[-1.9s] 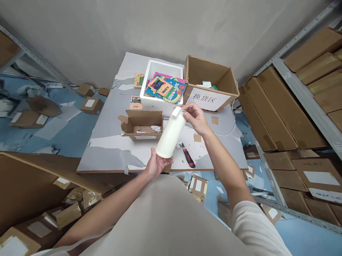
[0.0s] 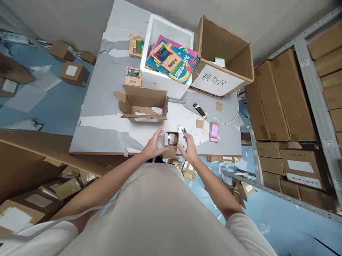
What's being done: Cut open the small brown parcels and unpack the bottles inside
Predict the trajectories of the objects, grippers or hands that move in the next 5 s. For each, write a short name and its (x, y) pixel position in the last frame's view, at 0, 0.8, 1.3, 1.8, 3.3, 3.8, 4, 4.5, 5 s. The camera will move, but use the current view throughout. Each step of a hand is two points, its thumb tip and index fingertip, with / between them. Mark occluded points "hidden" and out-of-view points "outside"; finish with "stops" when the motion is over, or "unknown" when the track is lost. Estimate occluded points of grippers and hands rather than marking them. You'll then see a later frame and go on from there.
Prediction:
small white product box: (170, 142) (171, 138) (170, 138) (171, 138) (218, 60) (213, 61) (213, 61) hidden hidden
open brown shipping carton: (144, 105) (144, 105) (144, 105) (144, 105) (138, 113) (142, 112) (152, 118) (189, 140) (198, 171)
left hand: (167, 149)/(163, 129) (169, 146)/(168, 133) (168, 146)/(169, 135) (147, 118)/(154, 113) (148, 117)/(155, 109) (139, 121)/(132, 115) unknown
right hand: (177, 145)/(177, 134) (175, 136)/(170, 132) (171, 148)/(169, 135) (170, 145)/(168, 135) (213, 59)/(215, 51) unknown

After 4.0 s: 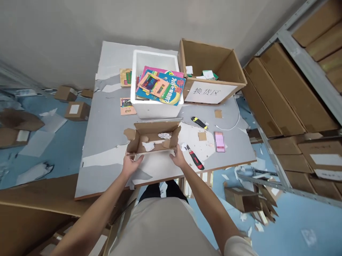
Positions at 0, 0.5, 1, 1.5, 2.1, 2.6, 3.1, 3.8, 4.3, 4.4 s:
open brown shipping carton: (154, 139) (196, 153) (213, 183) (213, 183) (213, 183) (213, 183) (213, 183) hidden hidden hidden
crumpled white paper scraps: (184, 147) (184, 147) (184, 147) (184, 147) (178, 158) (184, 170) (220, 193) hidden hidden hidden
right hand: (166, 154)/(167, 146) (232, 199)/(238, 191) (243, 241)/(245, 238) (215, 178)/(213, 173) (183, 159)/(178, 152) (189, 172)/(190, 168) (226, 207)/(225, 200) (216, 148)/(218, 144) (170, 160)/(165, 157) (166, 170)/(162, 169)

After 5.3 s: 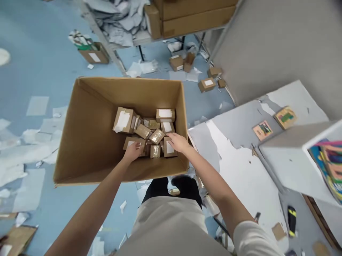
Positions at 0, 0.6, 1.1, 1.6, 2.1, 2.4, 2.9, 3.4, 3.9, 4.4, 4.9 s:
brown taped parcel with white label: (165, 114) (165, 114) (165, 114) (164, 115) (150, 123) (133, 135) (218, 137) (222, 131) (223, 131) (221, 133) (221, 133)
left hand: (144, 147)/(141, 144) (138, 140)/(137, 140) (159, 121)/(156, 116) (157, 119)/(155, 120) (141, 128)/(137, 127) (116, 142)/(114, 136) (200, 154)/(193, 145) (217, 145)/(207, 137) (214, 146)/(204, 138) (132, 130)/(131, 133) (125, 129)/(119, 131)
right hand: (170, 142)/(167, 136) (167, 128)/(167, 125) (170, 122)/(174, 117) unknown

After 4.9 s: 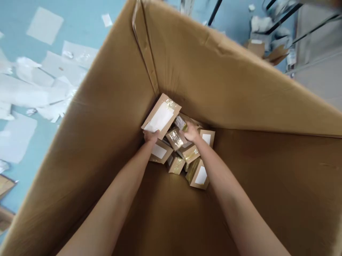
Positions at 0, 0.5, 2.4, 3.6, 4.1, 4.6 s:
brown parcel with peeling white label: (161, 116) (161, 128) outside hidden hidden outside
small brown parcel with taped seam: (200, 175) (200, 175) (200, 175) (200, 173) (197, 174) (233, 217)
left hand: (159, 131)/(149, 128) (156, 140)/(148, 132) outside (190, 173)/(197, 178) (191, 176)/(192, 180) outside/(204, 218)
right hand: (180, 131)/(185, 121) (179, 134)/(183, 122) outside (200, 165)/(202, 156) (206, 168)/(209, 165) (262, 244)/(265, 225)

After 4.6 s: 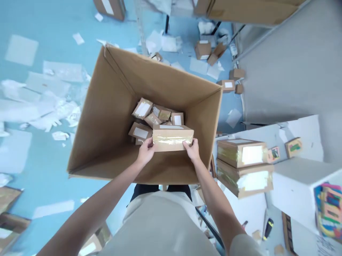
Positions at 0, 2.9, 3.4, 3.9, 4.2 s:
small brown parcel with taped seam: (173, 138) (246, 210) (246, 210) (252, 219) (248, 215)
left hand: (158, 143)/(156, 138) (247, 201)/(241, 194) (246, 213)/(241, 200) (262, 215)/(250, 210) (255, 208)/(246, 203)
right hand: (184, 143)/(190, 140) (256, 241)/(248, 230) (245, 237)/(247, 230) (267, 248)/(254, 237) (260, 248)/(250, 234)

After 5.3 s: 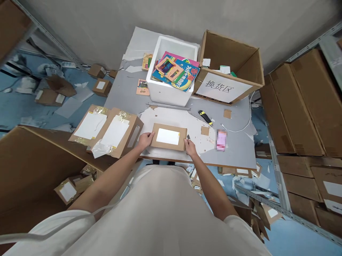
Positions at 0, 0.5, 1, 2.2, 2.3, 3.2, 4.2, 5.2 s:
red and black utility knife: (189, 139) (189, 139) hidden (178, 129) (167, 131) (183, 131) (205, 138) (205, 147)
left hand: (154, 132)/(153, 137) (154, 148)/(153, 142) (153, 137)/(151, 140) (163, 145)/(166, 140) (162, 145)/(166, 139) (160, 143)/(165, 139) (171, 143)/(168, 125) (172, 143)/(169, 124)
right hand: (185, 139)/(183, 143) (179, 154)/(183, 142) (185, 140)/(184, 143) (182, 137)/(177, 127) (173, 138)/(165, 131) (191, 136)/(179, 134) (196, 146)/(196, 136) (195, 152)/(192, 143)

